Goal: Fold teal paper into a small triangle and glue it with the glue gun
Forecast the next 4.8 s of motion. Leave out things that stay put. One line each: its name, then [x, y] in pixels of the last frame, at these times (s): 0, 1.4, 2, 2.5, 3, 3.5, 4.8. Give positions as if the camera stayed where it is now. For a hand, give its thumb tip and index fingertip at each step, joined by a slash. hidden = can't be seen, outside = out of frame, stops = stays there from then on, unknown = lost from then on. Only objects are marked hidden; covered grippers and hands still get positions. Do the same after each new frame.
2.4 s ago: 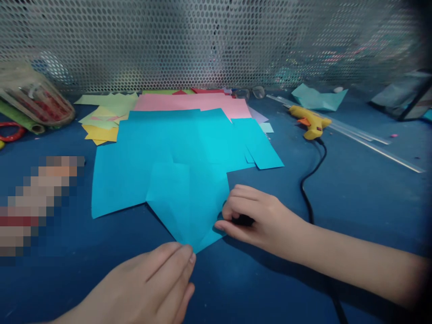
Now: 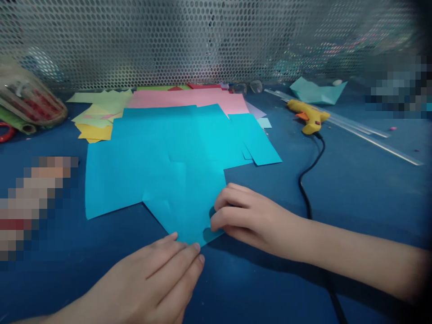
left hand: [192, 281]/[204, 266] [193, 284]/[207, 261] [194, 288]/[204, 268] [197, 294]/[208, 267] [200, 289]/[203, 262] [203, 291]/[209, 260] [195, 297]/[213, 259]
right hand: [219, 218]/[215, 233] [229, 229]/[214, 222] [213, 230]/[205, 217] [211, 225]/[222, 224] [211, 225]/[227, 228] [212, 223]/[228, 227] [223, 232]/[213, 226]

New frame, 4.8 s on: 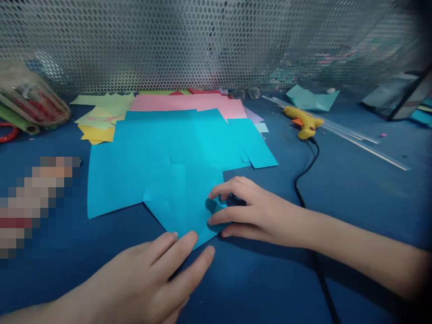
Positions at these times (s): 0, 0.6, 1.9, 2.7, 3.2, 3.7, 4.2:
folded teal paper: [186, 202] [194, 208] [193, 211] [189, 204] stops
left hand: [196, 291]/[212, 257] [165, 276]/[208, 269] [172, 262]/[204, 248] [174, 270]/[211, 260] [186, 279]/[208, 257] [187, 282]/[209, 260] [188, 287]/[206, 263]
right hand: [222, 231]/[212, 225] [225, 233]/[214, 239] [223, 226]/[224, 241] [233, 247]/[227, 239] [214, 219]/[230, 217] [215, 216]/[230, 217] [215, 214]/[230, 218]

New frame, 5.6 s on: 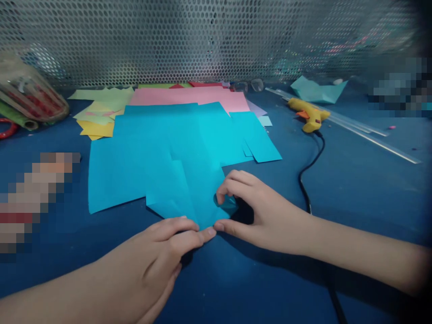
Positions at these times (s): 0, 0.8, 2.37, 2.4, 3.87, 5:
folded teal paper: [189, 195] [189, 196] [202, 200] [202, 199] [206, 262] [208, 265]
left hand: [165, 257]/[210, 237] [188, 293]/[221, 277] [179, 265]/[214, 264] [177, 264]/[215, 262] outside/[242, 309] [178, 254]/[193, 221]
right hand: [215, 220]/[221, 209] [231, 201]/[222, 212] [221, 198]/[214, 202] [223, 195]/[214, 201] [222, 216]/[203, 202] [220, 245]/[209, 218]

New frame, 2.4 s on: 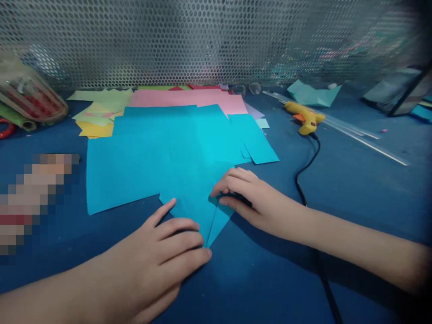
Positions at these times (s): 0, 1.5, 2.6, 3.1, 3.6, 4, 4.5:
folded teal paper: [201, 200] [204, 261] stops
left hand: [176, 264]/[213, 262] outside/[240, 308] [177, 254]/[192, 222] [181, 258]/[186, 220] [196, 286]/[209, 288] [193, 287]/[198, 259] [211, 306]/[222, 289]
right hand: [222, 196]/[212, 201] [220, 217]/[202, 202] [218, 244]/[207, 218] [218, 235]/[204, 228] [219, 236]/[203, 229] [222, 239]/[204, 232] [228, 209]/[207, 201]

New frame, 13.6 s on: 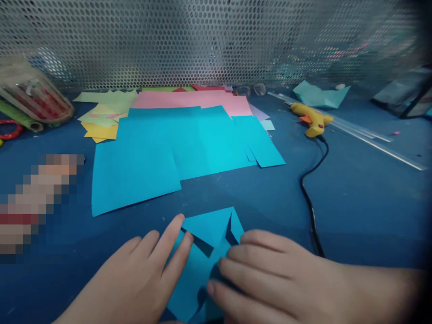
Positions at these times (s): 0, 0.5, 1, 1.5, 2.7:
folded teal paper: [205, 264] [212, 254] [224, 243] [222, 228] [223, 229]
left hand: [180, 316]/[191, 239] outside/[188, 245] outside/[200, 233] [202, 301]/[194, 239] [203, 297]/[191, 246]
right hand: [226, 314]/[209, 287] outside/[212, 316] [243, 214]/[239, 229] [245, 189]/[227, 205] [242, 197]/[224, 205]

